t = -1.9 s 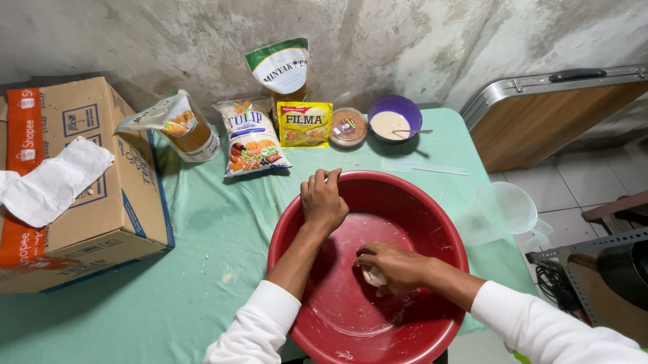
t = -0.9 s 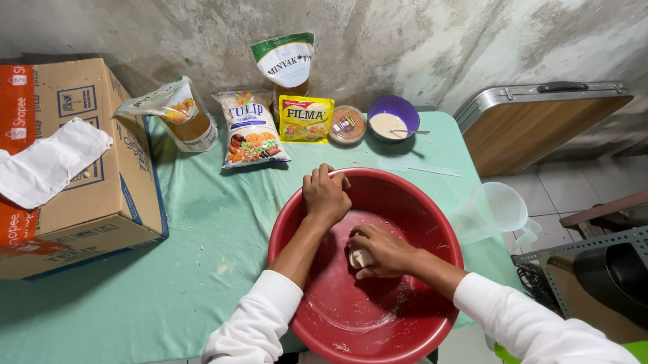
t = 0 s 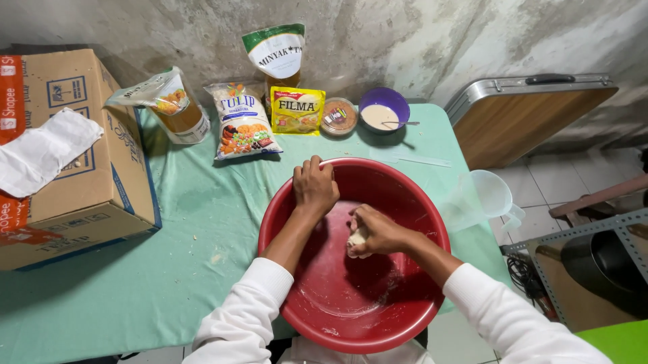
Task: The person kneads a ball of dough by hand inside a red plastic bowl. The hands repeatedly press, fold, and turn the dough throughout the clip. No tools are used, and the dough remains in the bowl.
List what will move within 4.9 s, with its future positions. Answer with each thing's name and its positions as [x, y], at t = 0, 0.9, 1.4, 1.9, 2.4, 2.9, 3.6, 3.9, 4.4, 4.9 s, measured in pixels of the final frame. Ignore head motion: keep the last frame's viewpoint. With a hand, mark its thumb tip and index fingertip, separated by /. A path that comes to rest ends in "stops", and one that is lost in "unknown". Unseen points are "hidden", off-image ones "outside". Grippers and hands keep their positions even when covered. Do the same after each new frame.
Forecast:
ball of pale dough: [358, 244] [364, 229] [348, 258] [348, 226] [362, 257] [336, 242] [341, 248] [346, 232] [357, 249] [335, 237]
left hand: [327, 183]/[328, 179] [330, 181]/[329, 176] [335, 187]/[334, 179] [334, 185]/[334, 181] [334, 187]/[335, 183] [333, 185]/[335, 182] [333, 187]/[335, 183] [332, 185]/[333, 183] [331, 188]/[333, 184] [346, 189]/[338, 179]
right hand: [355, 257]/[358, 232] [354, 207]/[364, 212] [343, 267]/[345, 252] [340, 211]/[342, 213] [365, 275]/[352, 250] [335, 253]/[341, 236] [334, 255]/[344, 248] [334, 224]/[337, 226] [354, 264]/[353, 241] [330, 245]/[340, 241]

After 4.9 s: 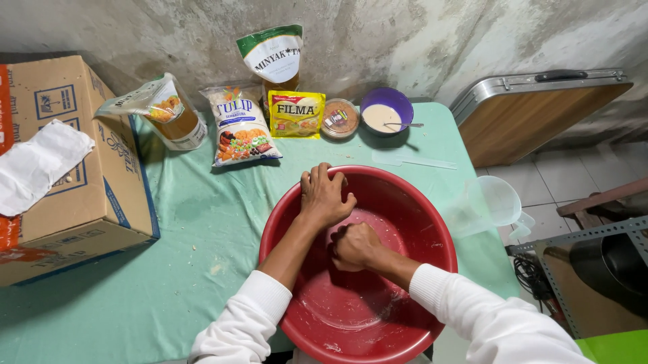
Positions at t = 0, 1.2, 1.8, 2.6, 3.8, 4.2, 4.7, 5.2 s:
ball of pale dough: [338, 246] [371, 240] [371, 241] [372, 228] [362, 225] [344, 243] [358, 250] [372, 257]
left hand: [350, 198]/[341, 187] [381, 261]/[375, 232] [366, 253]/[364, 245] [371, 231]/[372, 221] [369, 207]/[368, 208] [334, 185]/[323, 165] [330, 188]/[323, 169] [331, 188]/[324, 171]
right hand: [333, 255]/[343, 249] [379, 232]/[381, 230] [379, 233]/[382, 231] [378, 236]/[378, 233] [347, 245]/[355, 215] [343, 258]/[338, 243] [326, 254]/[336, 238] [375, 277]/[365, 246]

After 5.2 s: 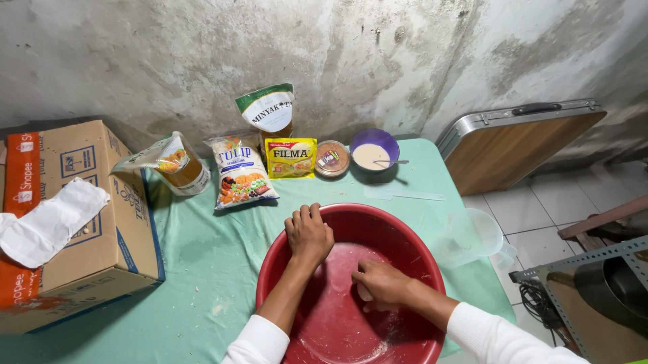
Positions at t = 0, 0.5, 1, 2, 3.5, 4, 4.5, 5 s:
ball of pale dough: [364, 291] [357, 281] [350, 271] [342, 263] [357, 299] [345, 283] [354, 271] [351, 264]
left hand: [323, 226]/[316, 210] [329, 229]/[314, 208] [326, 233]/[316, 206] [324, 230]/[315, 206] [329, 232]/[318, 205] [336, 229]/[322, 205] [346, 282]/[349, 253] [344, 268]/[345, 252]
right hand: [368, 312]/[358, 281] [334, 271]/[343, 266] [356, 298]/[353, 291] [329, 251]/[338, 253] [361, 314]/[350, 288] [337, 287]/[346, 272] [356, 296]/[354, 253] [351, 272]/[355, 255]

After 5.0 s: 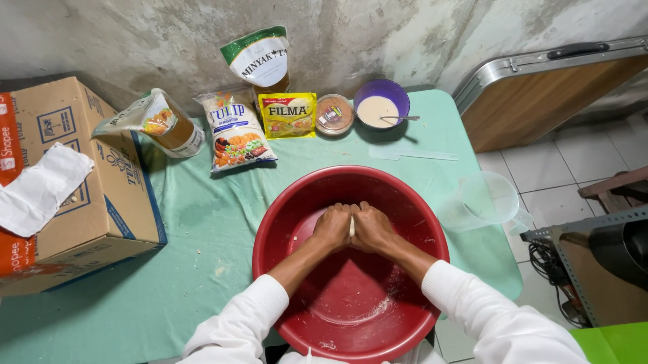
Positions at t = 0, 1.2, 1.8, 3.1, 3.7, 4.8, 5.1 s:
ball of pale dough: [351, 229] [353, 220] [353, 230] [354, 220] [345, 252] [328, 239] [352, 251]
left hand: [344, 232]/[345, 217] [343, 230]/[347, 210] [345, 239]/[346, 215] [350, 233]/[347, 210] [328, 186]/[316, 172] [320, 194]/[308, 174] [322, 194]/[308, 174]
right hand: [351, 237]/[355, 220] [362, 229]/[357, 211] [361, 238]/[355, 219] [359, 226]/[358, 213] [359, 264]/[351, 231] [317, 249]/[335, 230] [373, 252]/[353, 233]

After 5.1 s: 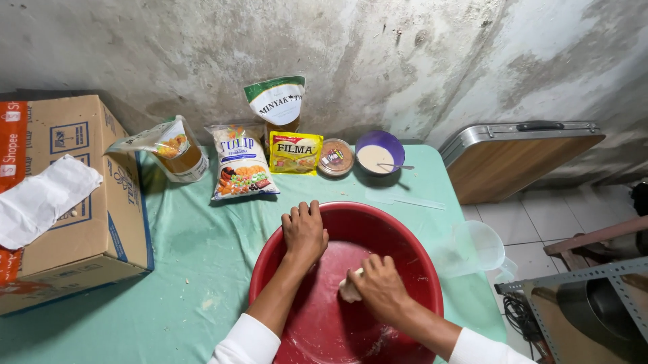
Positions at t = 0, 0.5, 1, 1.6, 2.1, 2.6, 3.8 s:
ball of pale dough: [351, 288] [312, 295] [321, 290] [354, 266] [349, 279] [344, 294] hidden
left hand: [325, 230]/[315, 209] [326, 226]/[313, 205] [321, 229]/[316, 206] [323, 232]/[316, 205] [318, 227]/[315, 209] [332, 221]/[317, 209] [332, 215]/[317, 207]
right hand: [371, 291]/[353, 269] [304, 280]/[315, 279] [316, 317]/[324, 269] [369, 274]/[349, 250] [326, 259]/[326, 259] [329, 301]/[343, 279] [322, 290]/[324, 296]

